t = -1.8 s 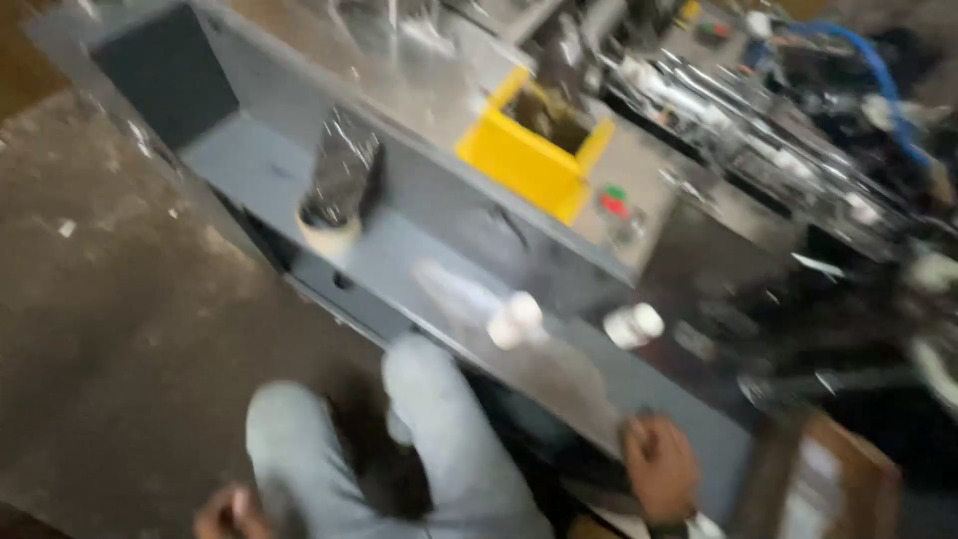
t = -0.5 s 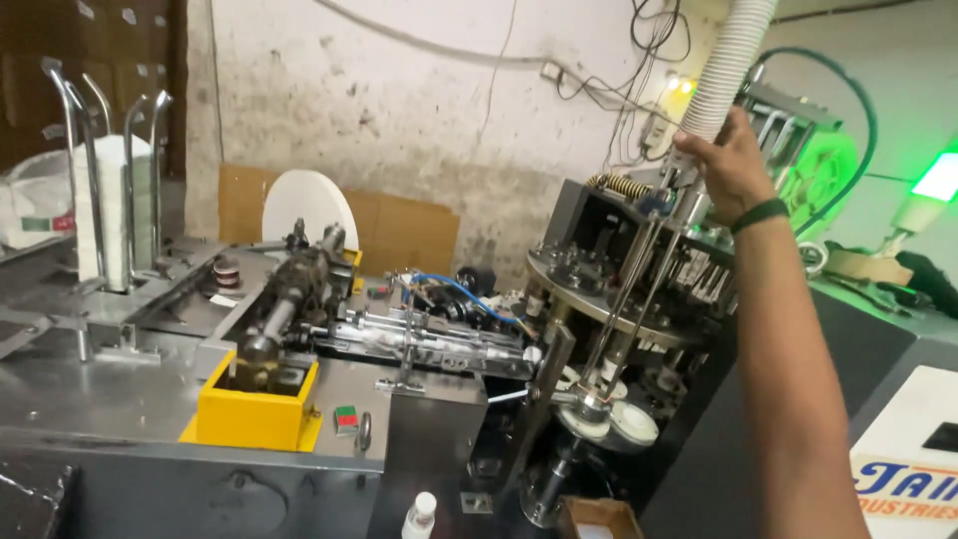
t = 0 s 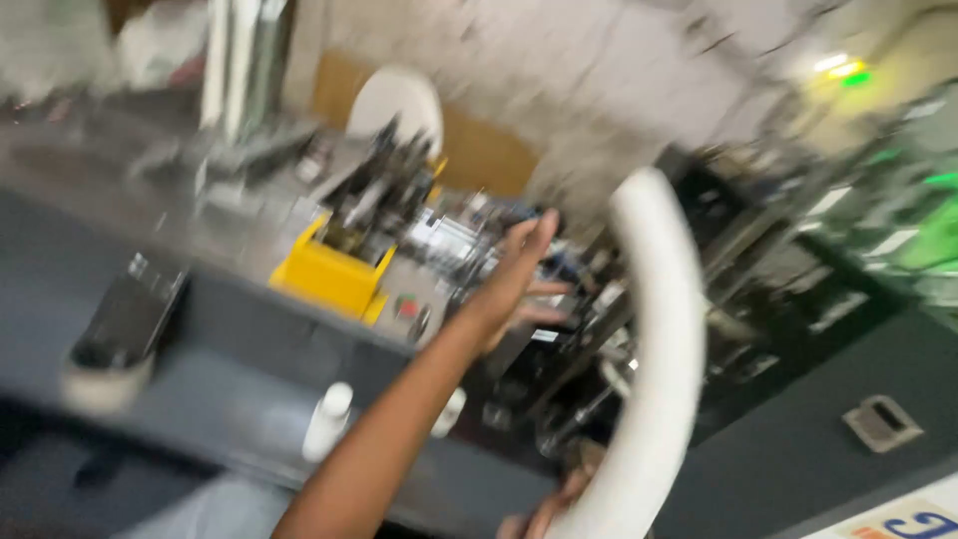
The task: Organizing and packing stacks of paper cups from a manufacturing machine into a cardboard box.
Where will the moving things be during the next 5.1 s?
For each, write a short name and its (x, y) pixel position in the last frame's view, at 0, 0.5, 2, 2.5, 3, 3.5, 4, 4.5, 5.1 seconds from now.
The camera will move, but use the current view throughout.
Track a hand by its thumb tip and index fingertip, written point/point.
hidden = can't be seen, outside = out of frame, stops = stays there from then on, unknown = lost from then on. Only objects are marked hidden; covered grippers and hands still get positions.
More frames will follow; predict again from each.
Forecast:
long stack of paper cups: (773, 217) (597, 370) (437, 361) (432, 364) (457, 389) (455, 386) (469, 425) (502, 413) (484, 455)
left hand: (534, 249)/(527, 237) (470, 491)/(468, 432) (379, 454)/(331, 440) (370, 453)/(333, 436) (400, 464)/(362, 444) (398, 468)/(367, 445) (430, 487)/(392, 462) (431, 487)/(390, 468) (445, 514)/(415, 481)

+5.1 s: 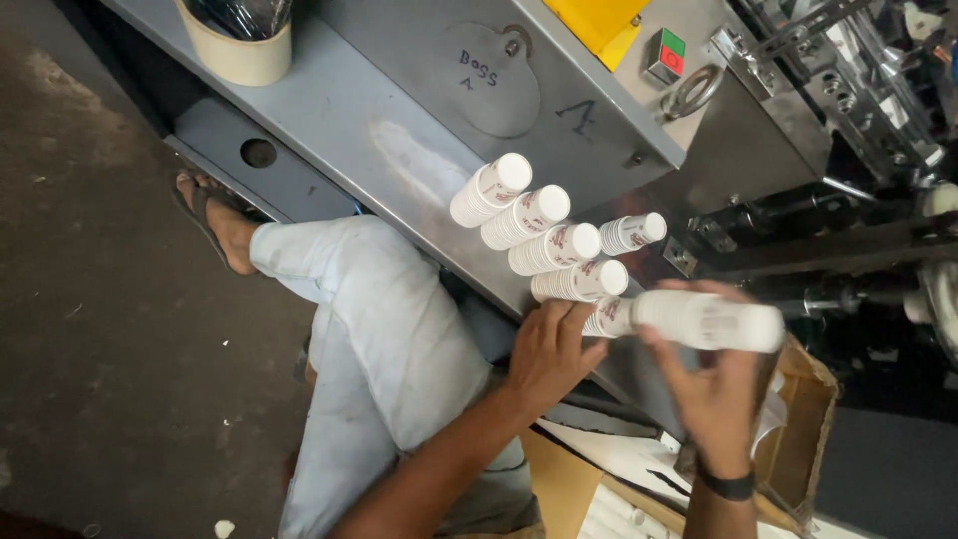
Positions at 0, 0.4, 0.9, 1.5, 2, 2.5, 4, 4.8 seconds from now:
long stack of paper cups: (707, 322) (684, 214) hidden hidden hidden hidden hidden hidden
small stack of a few paper cups: (632, 234) (631, 226) hidden hidden (659, 247) stops
short stack of paper cups: (605, 317) (612, 311) (613, 315) (625, 312) stops
clear plastic sleeve: hidden hidden hidden hidden hidden (759, 433) (541, 440) (405, 375)
left hand: (601, 343)/(588, 303) (592, 332)/(579, 311) (583, 341)/(576, 314) (585, 343)/(583, 316) (590, 342)/(582, 323) (582, 338)/(571, 315) (536, 436)/(535, 433) (379, 384)/(374, 393)
right hand: (632, 337)/(679, 287) (646, 228)/(688, 209) (637, 348)/(674, 314) (655, 363)/(698, 318) (673, 284)/(734, 265) (779, 434)/(773, 414) (509, 477)/(543, 394) (459, 417)/(466, 406)

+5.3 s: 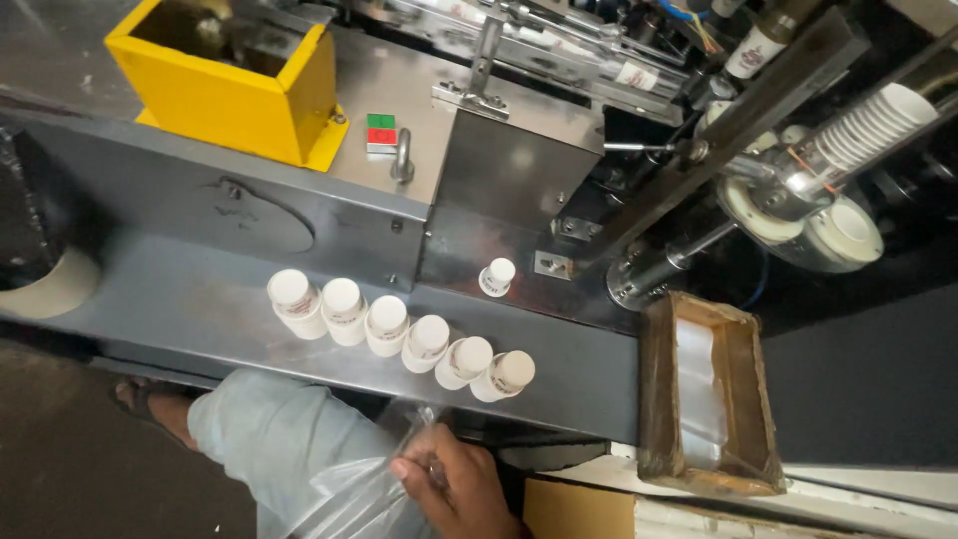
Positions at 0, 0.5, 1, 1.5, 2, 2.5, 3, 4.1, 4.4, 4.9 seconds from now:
short stack of paper cups: (503, 376) (503, 376) (503, 376) (513, 391) (531, 481) (436, 518) hidden hidden hidden hidden
clear plastic sleeve: (367, 487) (343, 490) (382, 507) (508, 379) (524, 483) outside hidden hidden hidden hidden
clear plastic sleeve: hidden hidden hidden hidden hidden hidden outside (375, 526) (324, 486) (455, 366)
right hand: (401, 465)/(406, 465) outside outside (532, 408)/(529, 372) outside (460, 511)/(455, 484) (551, 499)/(536, 478) outside outside/(421, 538) (492, 370)/(486, 348)

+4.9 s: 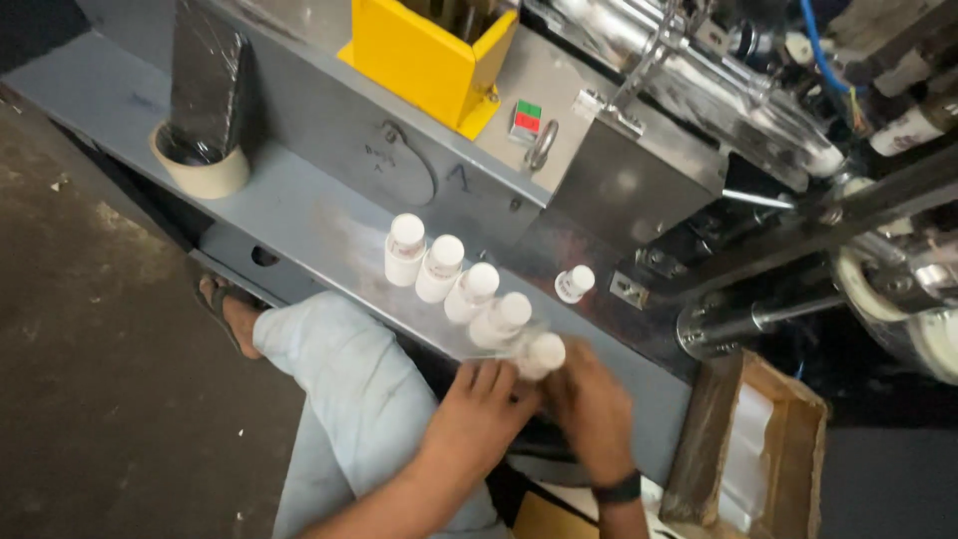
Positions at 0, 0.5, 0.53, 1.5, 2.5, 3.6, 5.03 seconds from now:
short stack of paper cups: (500, 319) (500, 319) (500, 319) (500, 319) (500, 319) (500, 319) (459, 427)
short stack of paper cups: (534, 359) (527, 470) (533, 472) hidden hidden hidden hidden
clear plastic sleeve: (524, 352) (545, 465) (551, 468) hidden hidden hidden hidden
clear plastic sleeve: hidden hidden hidden (741, 471) (528, 458) (458, 432) (457, 426)
left hand: (511, 412)/(526, 386) (447, 471)/(442, 446) (452, 472)/(447, 446) (492, 521)/(499, 496) (492, 465)/(503, 433) (436, 471)/(436, 474) (470, 465)/(481, 426)
right hand: (558, 366)/(558, 345) (432, 504)/(429, 490) (431, 501)/(428, 487) (767, 481)/(764, 468) (521, 478)/(541, 448) (471, 466)/(470, 472) (494, 411)/(494, 393)

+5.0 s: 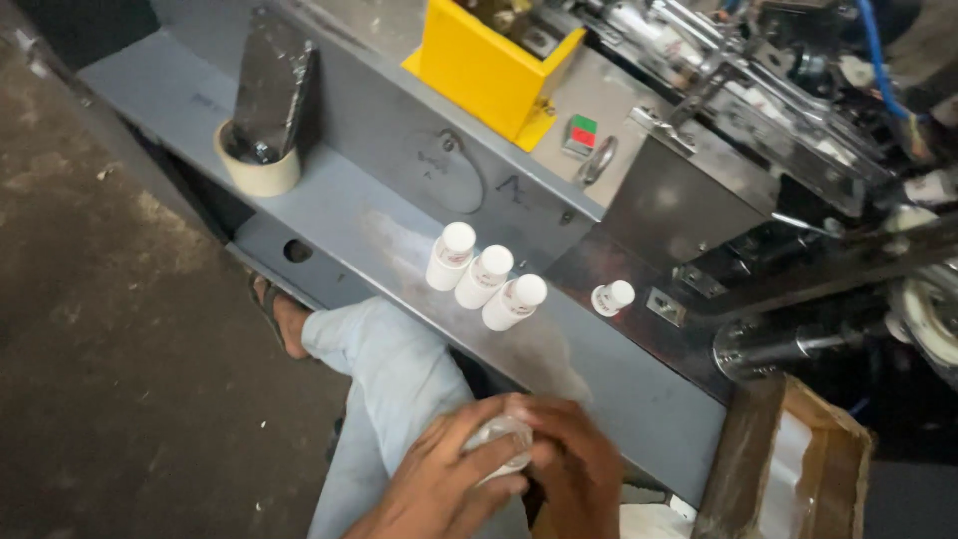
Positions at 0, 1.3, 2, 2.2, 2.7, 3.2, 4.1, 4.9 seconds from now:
short stack of paper cups: outside outside (731, 315) (646, 315) (543, 332) stops
right hand: (538, 434)/(537, 415) outside outside (751, 353)/(746, 310) (534, 353)/(563, 309) (595, 322)/(642, 299) (731, 366)/(752, 356) (647, 488)/(657, 461)

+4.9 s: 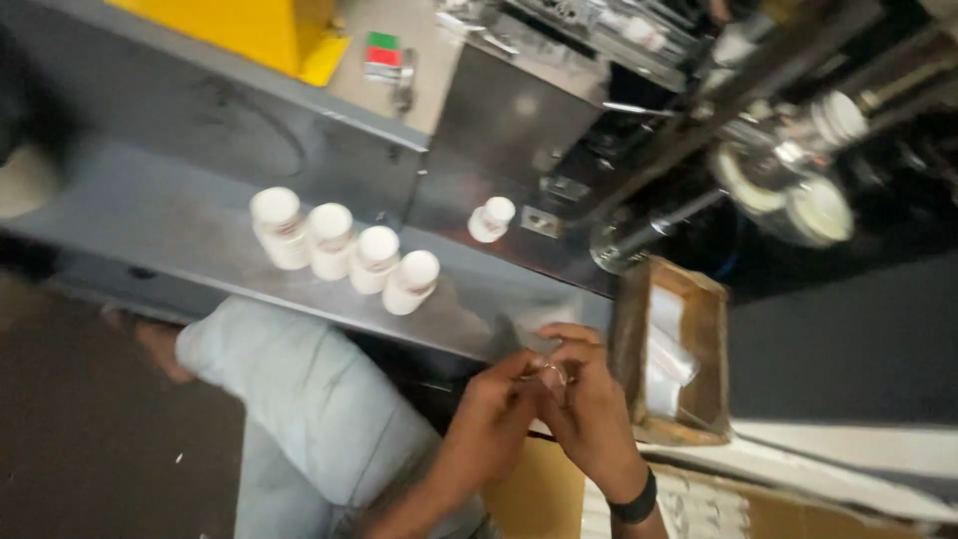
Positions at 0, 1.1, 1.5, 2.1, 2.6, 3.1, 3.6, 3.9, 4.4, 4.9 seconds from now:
short stack of paper cups: (410, 281) (410, 281) (410, 281) (422, 339) (403, 440) (398, 483) (297, 472) hidden hidden hidden
clear plastic sleeve: (548, 344) (372, 417) (363, 392) (423, 338) (411, 405) (402, 469) (296, 473) hidden hidden hidden
clear plastic sleeve: hidden (487, 442) (490, 426) (493, 400) (497, 377) (496, 393) (618, 389) (436, 419) (403, 368) (367, 385)
left hand: (538, 388)/(546, 374) (380, 470)/(372, 467) (382, 447)/(385, 426) (382, 403)/(402, 368) (410, 446)/(438, 391) (397, 442)/(420, 380) (475, 476)/(486, 445) (402, 461)/(428, 410) (338, 411)/(346, 452) (346, 433)/(331, 423)
right hand: (539, 396)/(542, 369) (411, 531)/(396, 507) (396, 460)/(400, 449) (437, 377)/(452, 348) (425, 362)/(423, 345) (494, 365)/(455, 362) (575, 413)/(600, 341) (457, 484)/(425, 399) (441, 384)/(454, 368) (434, 440)/(428, 452)

